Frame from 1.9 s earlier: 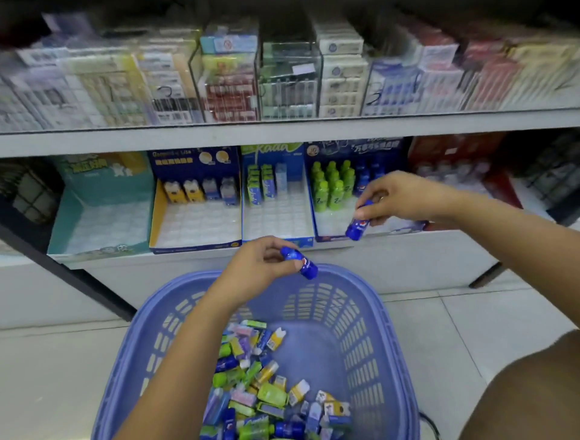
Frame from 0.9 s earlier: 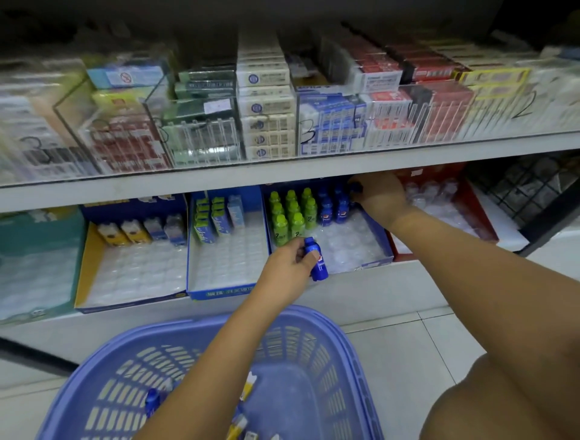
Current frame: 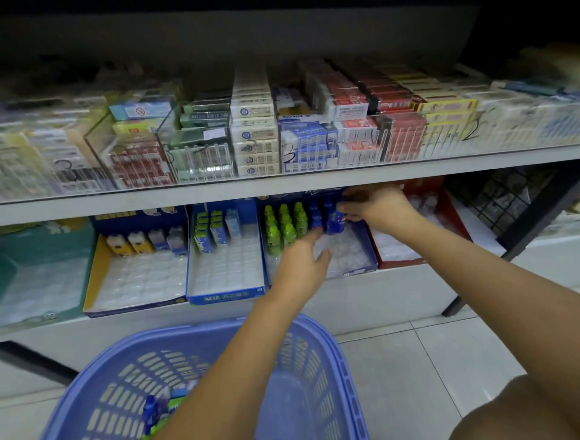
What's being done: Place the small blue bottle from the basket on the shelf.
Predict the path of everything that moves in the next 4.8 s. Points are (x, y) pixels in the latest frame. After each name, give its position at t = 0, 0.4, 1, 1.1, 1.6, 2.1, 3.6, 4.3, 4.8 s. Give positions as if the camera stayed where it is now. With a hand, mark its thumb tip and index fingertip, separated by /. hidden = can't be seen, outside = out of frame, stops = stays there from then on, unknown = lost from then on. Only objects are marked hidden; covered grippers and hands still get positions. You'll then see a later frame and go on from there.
small blue carton: hidden hidden hidden hidden hidden hidden (245, 390) (171, 253) (159, 247)
small blue bottle: (179, 434) (179, 434) (179, 434) (179, 434) (179, 434) (179, 434) hidden (171, 345) (121, 308)
left hand: (328, 243)/(323, 223) (325, 274)/(322, 252) (320, 278)/(322, 256) (312, 278)/(315, 262) outside outside (183, 432)/(192, 404) (174, 324)/(180, 339) (133, 308)/(132, 296)
right hand: (336, 207)/(340, 199) (344, 210)/(344, 201) (341, 216)/(344, 203) (341, 218)/(346, 200) outside/(260, 418) outside (247, 393)/(247, 379) (175, 246)/(179, 235) (160, 240)/(162, 229)

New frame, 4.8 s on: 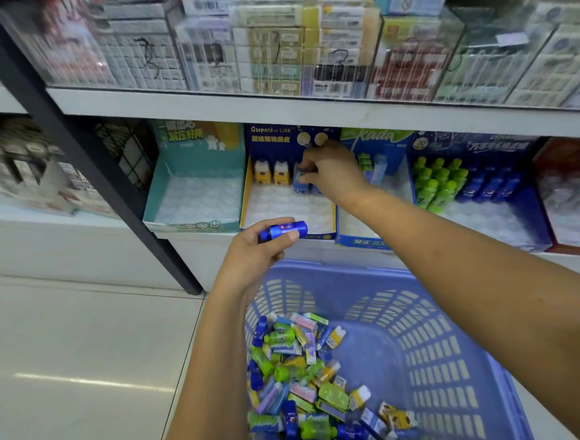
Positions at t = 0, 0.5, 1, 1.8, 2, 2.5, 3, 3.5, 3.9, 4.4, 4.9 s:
small blue bottle: (285, 231) (316, 230) (446, 207) (509, 189) (505, 198) (512, 200) stops
small blue bottle: (352, 432) (352, 432) (352, 432) (352, 432) (352, 432) (352, 432) (352, 432) (378, 406) (402, 383) (476, 293) (508, 195)
small blue bottle: outside outside outside outside outside outside outside outside outside (419, 327) (420, 278)
left hand: (297, 234)/(295, 222) (328, 235)/(319, 217) (465, 227)/(452, 212) (496, 264)/(482, 225) (492, 263)/(481, 225) (477, 267)/(472, 251) (323, 437)/(319, 422) outside/(344, 429) outside/(344, 438) (427, 331)/(416, 332) (430, 273)/(429, 280)
right hand: (304, 174)/(305, 164) (302, 205)/(301, 203) (457, 189)/(455, 191) (519, 179)/(520, 172) (514, 187)/(514, 180) (502, 190)/(514, 176) (367, 424)/(363, 405) (371, 437)/(373, 423) (402, 389)/(405, 387) (468, 281)/(453, 279) (509, 202)/(499, 185)

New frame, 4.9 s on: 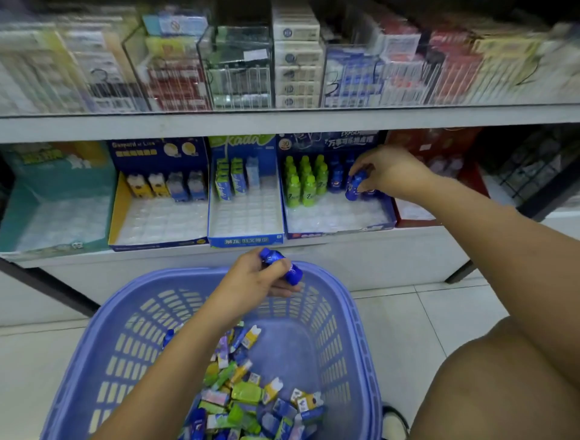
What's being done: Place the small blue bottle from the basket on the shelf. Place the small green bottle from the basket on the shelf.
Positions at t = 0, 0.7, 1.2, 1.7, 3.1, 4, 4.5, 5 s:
small blue bottle: (282, 267) (289, 233) (296, 217) (343, 179) (340, 189) stops
small green bottle: hidden hidden hidden hidden (232, 416) (243, 305) (276, 230) (325, 183)
small green bottle: hidden hidden hidden hidden hidden (223, 295) (244, 248) (255, 246)
left hand: (287, 261)/(288, 267) (298, 253)/(300, 246) (305, 236)/(304, 220) (311, 258)/(308, 219) (196, 393)/(203, 366) (248, 294)/(240, 302) (270, 238)/(274, 247) (254, 232)/(277, 241)
right hand: (359, 189)/(352, 175) (354, 189)/(349, 175) (299, 219)/(294, 209) (341, 178)/(345, 163) (242, 422)/(237, 402) (248, 294)/(246, 297) (280, 218)/(286, 217) (325, 182)/(327, 167)

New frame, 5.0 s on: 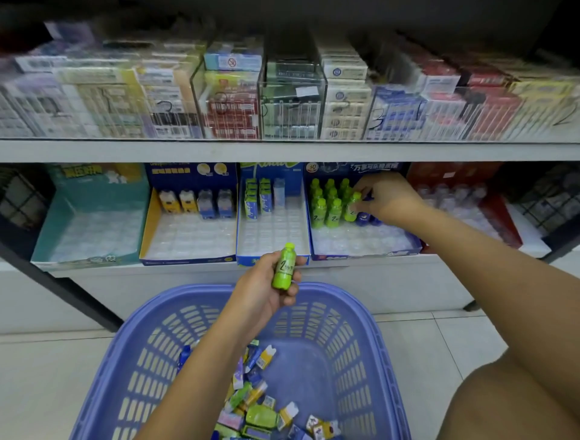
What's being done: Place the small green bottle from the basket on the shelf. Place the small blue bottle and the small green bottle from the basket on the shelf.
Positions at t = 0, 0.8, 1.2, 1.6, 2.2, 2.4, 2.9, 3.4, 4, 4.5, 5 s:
small green bottle: (285, 267) (301, 248) (326, 213) (321, 224) stops
small blue bottle: (184, 357) (184, 357) (184, 357) (184, 357) (184, 357) (184, 357) (184, 357) (191, 367) (250, 308) (314, 265) (398, 206)
small green bottle: hidden hidden hidden hidden hidden hidden hidden hidden (236, 356) (288, 285) (303, 283)
left hand: (283, 252)/(307, 263) (297, 247)/(301, 241) (299, 272)/(293, 241) (295, 273)/(292, 239) (249, 306)/(254, 302) (204, 362)/(208, 353) (201, 376)/(202, 361) (194, 410)/(183, 397) (235, 336)/(249, 340) (311, 276)/(310, 275) (304, 245)/(321, 273)
right hand: (351, 206)/(353, 190) (304, 228)/(304, 230) (317, 209)/(332, 201) (314, 226)/(321, 213) (294, 260)/(314, 245) (268, 343)/(271, 328) (228, 348)/(221, 344) (200, 376)/(199, 357) (266, 306)/(265, 297) (318, 257)/(312, 243) (396, 205)/(396, 191)

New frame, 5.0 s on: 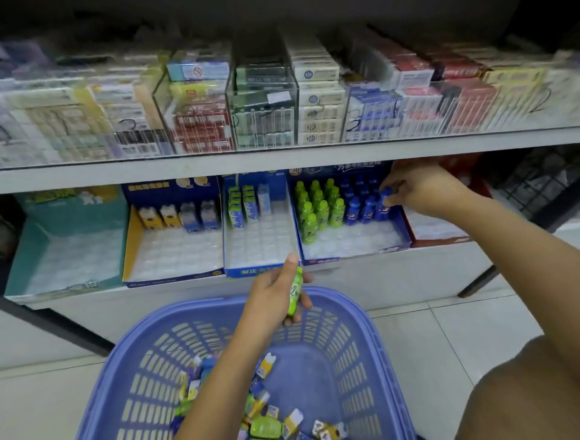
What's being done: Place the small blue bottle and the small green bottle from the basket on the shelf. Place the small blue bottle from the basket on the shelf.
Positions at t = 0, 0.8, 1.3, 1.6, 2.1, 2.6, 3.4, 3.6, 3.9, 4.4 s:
small blue bottle: (384, 203) (387, 220) stops
small green bottle: (295, 290) (310, 263) (336, 219) (328, 224) stops
small blue bottle: outside outside outside outside outside outside outside (249, 433) (267, 413) (273, 369)
small blue bottle: outside outside outside outside outside outside outside outside outside (256, 398)
left hand: (292, 252)/(312, 279) (306, 263)/(315, 254) (318, 269)/(311, 244) (324, 288)/(320, 248) (304, 283)/(307, 263) outside/(198, 438) outside outside outside (262, 392)/(263, 401)
right hand: (382, 202)/(381, 188) (348, 215)/(351, 205) (339, 220)/(334, 205) (329, 221)/(322, 207) (328, 230)/(321, 210) (269, 413)/(262, 393) outside outside/(258, 428) (266, 428)/(259, 411) (274, 367)/(266, 365)

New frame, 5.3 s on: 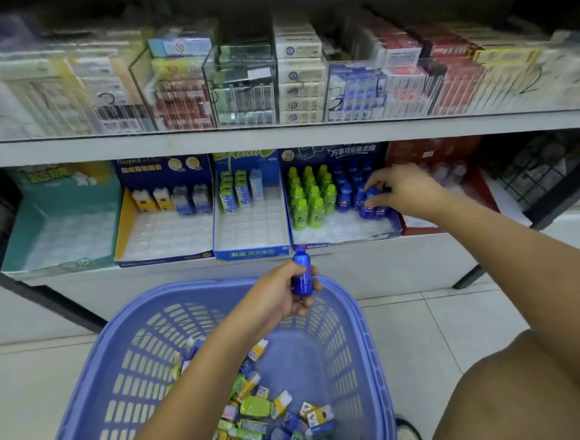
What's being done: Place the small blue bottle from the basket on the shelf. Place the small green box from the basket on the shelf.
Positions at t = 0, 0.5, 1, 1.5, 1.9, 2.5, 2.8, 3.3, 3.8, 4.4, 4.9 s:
small blue bottle: (302, 271) (308, 248) (300, 242) (351, 202) (349, 208) (349, 209) (349, 209) (349, 209) (349, 209) (349, 209) hidden
small green box: (256, 406) (256, 406) (256, 406) (256, 406) (256, 406) (256, 406) (256, 406) (264, 394) (272, 381) (190, 274) (110, 197)
small green box: outside outside outside outside outside outside outside outside outside (141, 279) (87, 214)
left hand: (304, 267)/(319, 273) (317, 263)/(313, 249) (314, 250)/(295, 233) (326, 273)/(321, 231) (322, 273)/(320, 234) (208, 386)/(209, 375) (197, 400)/(200, 375) outside/(254, 435) outside (155, 277)/(149, 287) (93, 208)/(84, 224)
right hand: (364, 204)/(366, 190) (362, 212)/(362, 194) (302, 237)/(304, 226) (348, 207)/(346, 192) (345, 214)/(343, 198) (264, 362)/(262, 343) (255, 394)/(257, 398) (262, 401)/(259, 401) (271, 380)/(264, 364) (194, 270)/(190, 252) (119, 195)/(117, 178)

